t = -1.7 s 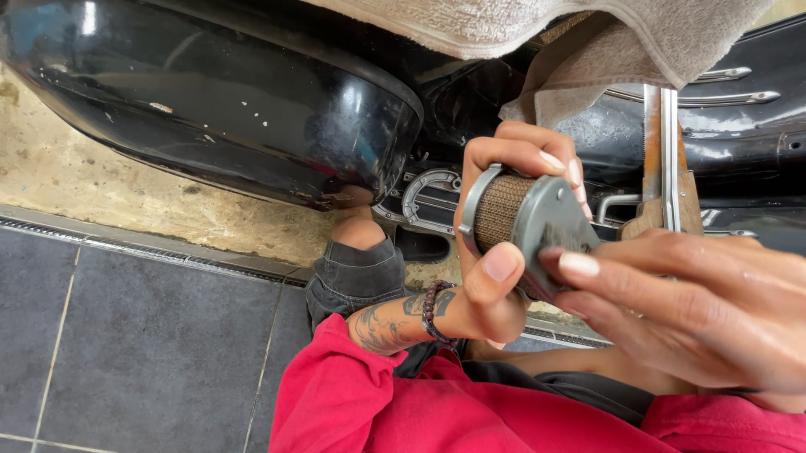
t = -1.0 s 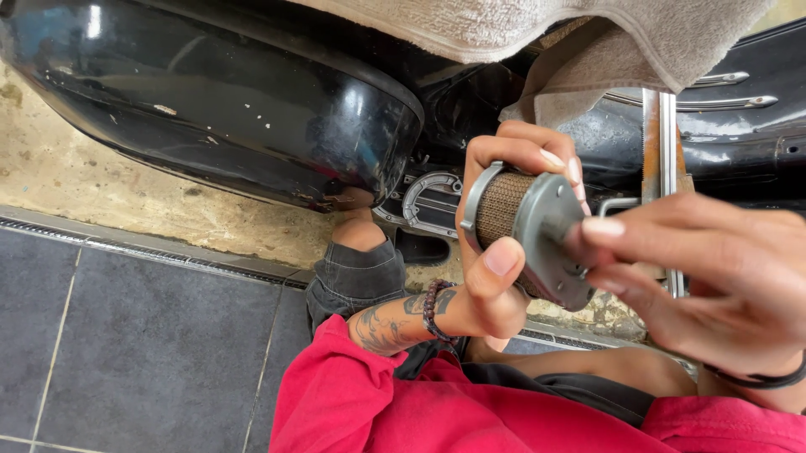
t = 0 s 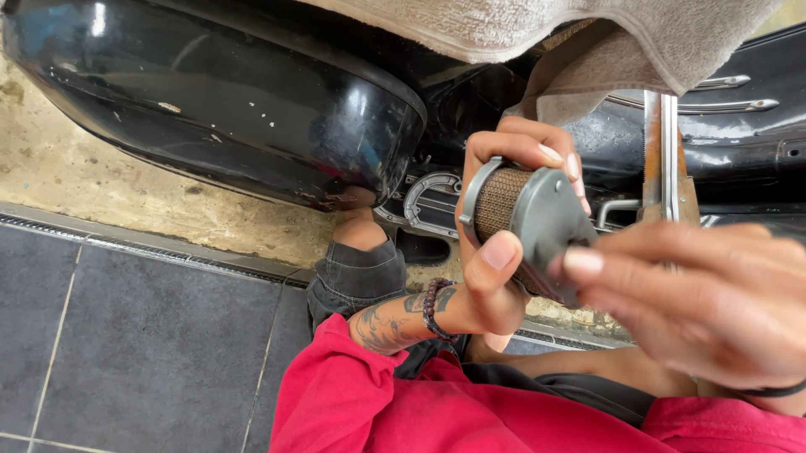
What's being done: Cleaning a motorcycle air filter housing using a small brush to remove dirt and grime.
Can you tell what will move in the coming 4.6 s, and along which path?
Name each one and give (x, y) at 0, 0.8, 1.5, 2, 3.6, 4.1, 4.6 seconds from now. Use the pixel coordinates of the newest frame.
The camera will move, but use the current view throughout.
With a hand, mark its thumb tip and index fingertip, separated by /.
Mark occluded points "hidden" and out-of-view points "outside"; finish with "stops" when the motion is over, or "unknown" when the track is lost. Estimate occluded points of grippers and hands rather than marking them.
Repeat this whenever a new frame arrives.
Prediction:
oval metal air filter with brown mesh: (529, 226) (522, 228) (534, 238) (537, 245) stops
small red-handled brush: (563, 267) (571, 243) (565, 279) (586, 237) hidden hidden (580, 317)
left hand: (515, 243)/(547, 162) (508, 245)/(534, 161) (525, 259)/(556, 171) (528, 272)/(553, 185) (517, 270)/(557, 188) (517, 270)/(557, 189) (527, 276)/(566, 196)
right hand: (579, 298)/(581, 251) (588, 261)/(594, 230) (608, 310)/(595, 273) (603, 259)/(608, 234) unknown

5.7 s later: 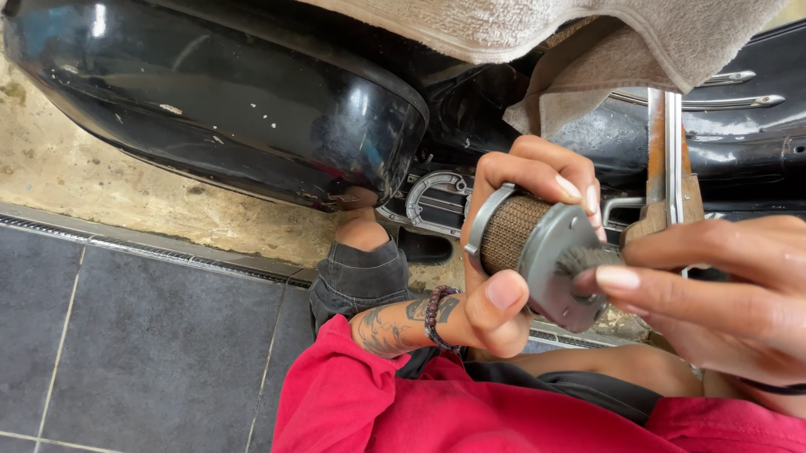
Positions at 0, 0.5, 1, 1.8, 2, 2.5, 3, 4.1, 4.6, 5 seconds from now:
oval metal air filter with brown mesh: (538, 254) (537, 250) (528, 245) (287, 404) (264, 429) outside (275, 428) (749, 197) (668, 272) (699, 211)
small red-handled brush: (587, 277) (574, 276) (572, 311) (282, 342) (331, 370) (336, 349) (375, 336) (754, 289) outside outside
left hand: (525, 277)/(561, 193) (522, 273)/(558, 190) (508, 272)/(550, 188) (218, 410)/(230, 333) (200, 419)/(201, 364) outside/(165, 390) (249, 441)/(236, 355) (694, 183)/(752, 94) (628, 332)/(751, 198) (661, 325)/(778, 104)
right hand: (627, 322)/(601, 291) (560, 323)/(589, 286) (562, 358)/(566, 322) (310, 324)/(281, 342) (385, 382)/(320, 370) (378, 335)/(316, 344) (406, 320)/(367, 333) outside (753, 264)/(777, 195) outside

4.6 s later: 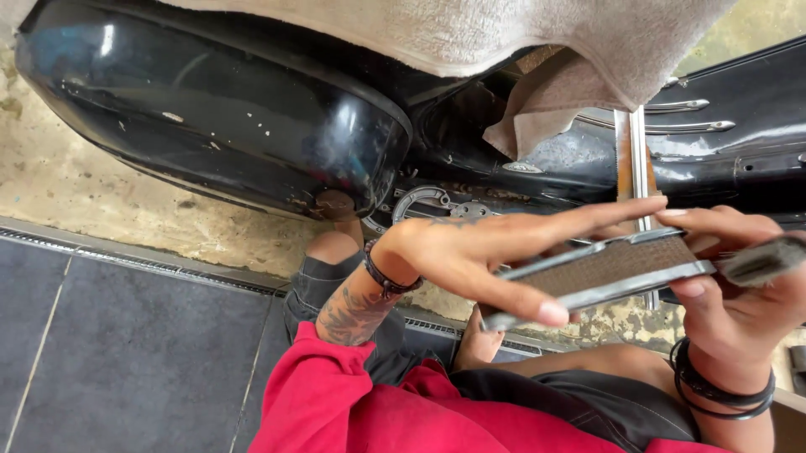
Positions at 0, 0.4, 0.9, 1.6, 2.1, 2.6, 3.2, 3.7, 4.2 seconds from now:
oval metal air filter with brown mesh: (598, 274) (603, 215) (542, 209) (509, 210) (511, 212) (513, 213) (511, 207) (510, 194) (511, 194)
small red-handled brush: (753, 263) (747, 243) (606, 278) (612, 249) (606, 276) (597, 285) (612, 268) (632, 271) (636, 261)
left hand: (553, 322)/(649, 206) (580, 315)/(653, 128) (559, 320)/(586, 159) (527, 305)/(559, 172) (531, 292)/(555, 168) (531, 283)/(555, 171) (544, 311)/(548, 162) (541, 308)/(525, 132) (546, 295)/(504, 107)
right hand: (673, 269)/(691, 209) (764, 255)/(716, 235) (621, 290)/(619, 249) (639, 264)/(634, 239) (641, 279)/(642, 261) (637, 288)/(634, 270) (647, 275)/(647, 255) (655, 291)/(654, 266) (656, 283)/(657, 253)

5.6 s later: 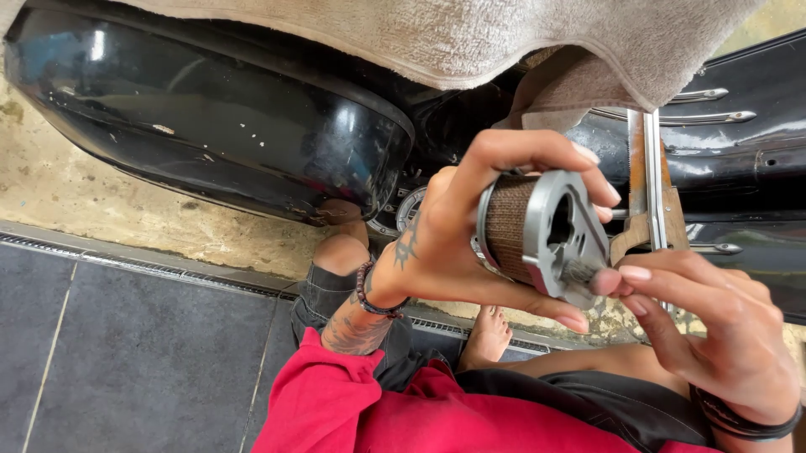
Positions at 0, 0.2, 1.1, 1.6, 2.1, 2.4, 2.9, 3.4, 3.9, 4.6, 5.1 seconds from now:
oval metal air filter with brown mesh: (542, 235) (541, 236) (518, 229) (547, 255) (529, 222) (550, 234) (536, 247) (526, 240) (527, 229) (534, 248) (537, 260)
small red-handled brush: (604, 282) (633, 242) (630, 258) (603, 299) (594, 292) (594, 289) (611, 277) (595, 300) (618, 249) (592, 300) (614, 271)
left hand: (581, 327)/(566, 157) (578, 331)/(560, 161) (554, 344)/(508, 147) (574, 352)/(579, 181) (554, 333)/(539, 139) (577, 331)/(588, 166) (564, 350)/(562, 172) (556, 345)/(545, 169) (560, 331)/(534, 149) (559, 351)/(558, 177) (561, 359)/(565, 192)
right hand: (631, 303)/(621, 270) (650, 277)/(657, 240) (662, 291)/(663, 267) (636, 314)/(638, 300) (629, 325)/(622, 296) (621, 311)/(623, 296) (638, 300)/(641, 280) (628, 319)/(632, 295) (641, 287)/(648, 261) (627, 321)/(634, 301) (635, 307)/(646, 287)

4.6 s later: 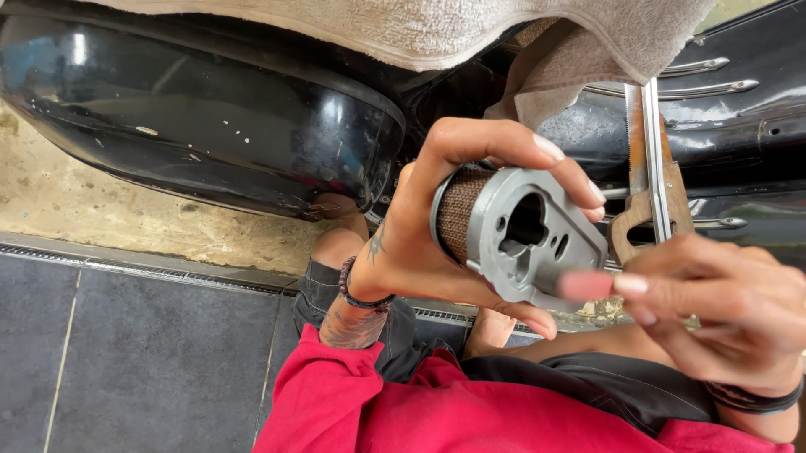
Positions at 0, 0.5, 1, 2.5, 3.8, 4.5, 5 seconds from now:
oval metal air filter with brown mesh: (516, 235) (520, 248) (540, 272) (550, 260) (547, 256) (482, 184) (605, 229)
small red-handled brush: (589, 286) (612, 255) (608, 289) (624, 251) (628, 245) (585, 273) (787, 268)
left hand: (547, 341)/(536, 160) (549, 349)/(543, 176) (550, 366)/(595, 212) (563, 344)/(613, 200) (565, 343)/(596, 198) (519, 279)/(458, 76) (564, 286)/(564, 157)
right hand: (626, 306)/(631, 285) (634, 291)/(644, 270) (636, 305)/(635, 283) (634, 257)/(658, 234) (627, 271)/(636, 236) (608, 295)/(605, 263) (683, 275)/(705, 238)

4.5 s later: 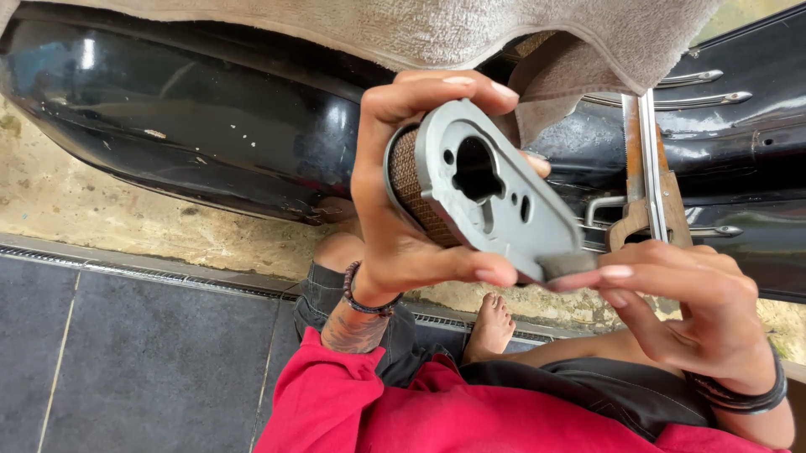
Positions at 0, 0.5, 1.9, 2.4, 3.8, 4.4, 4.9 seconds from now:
oval metal air filter with brown mesh: (481, 191) (600, 235) (515, 244) (520, 246) (481, 243) (478, 253) (473, 272)
small red-handled brush: (582, 278) (777, 272) (617, 246) (597, 272) (648, 251) (623, 251) (616, 239)
left hand: (518, 282)/(458, 90) (561, 289)/(559, 166) (504, 300)/(543, 221) (523, 298)/(548, 223) (497, 274)/(508, 202) (507, 299)/(512, 209) (518, 325)/(514, 222)
right hand: (605, 300)/(601, 268) (677, 279)/(697, 244) (628, 266)/(634, 256) (608, 282)/(622, 274) (701, 265)/(703, 236) (693, 226)/(665, 213) (647, 216)/(639, 210)

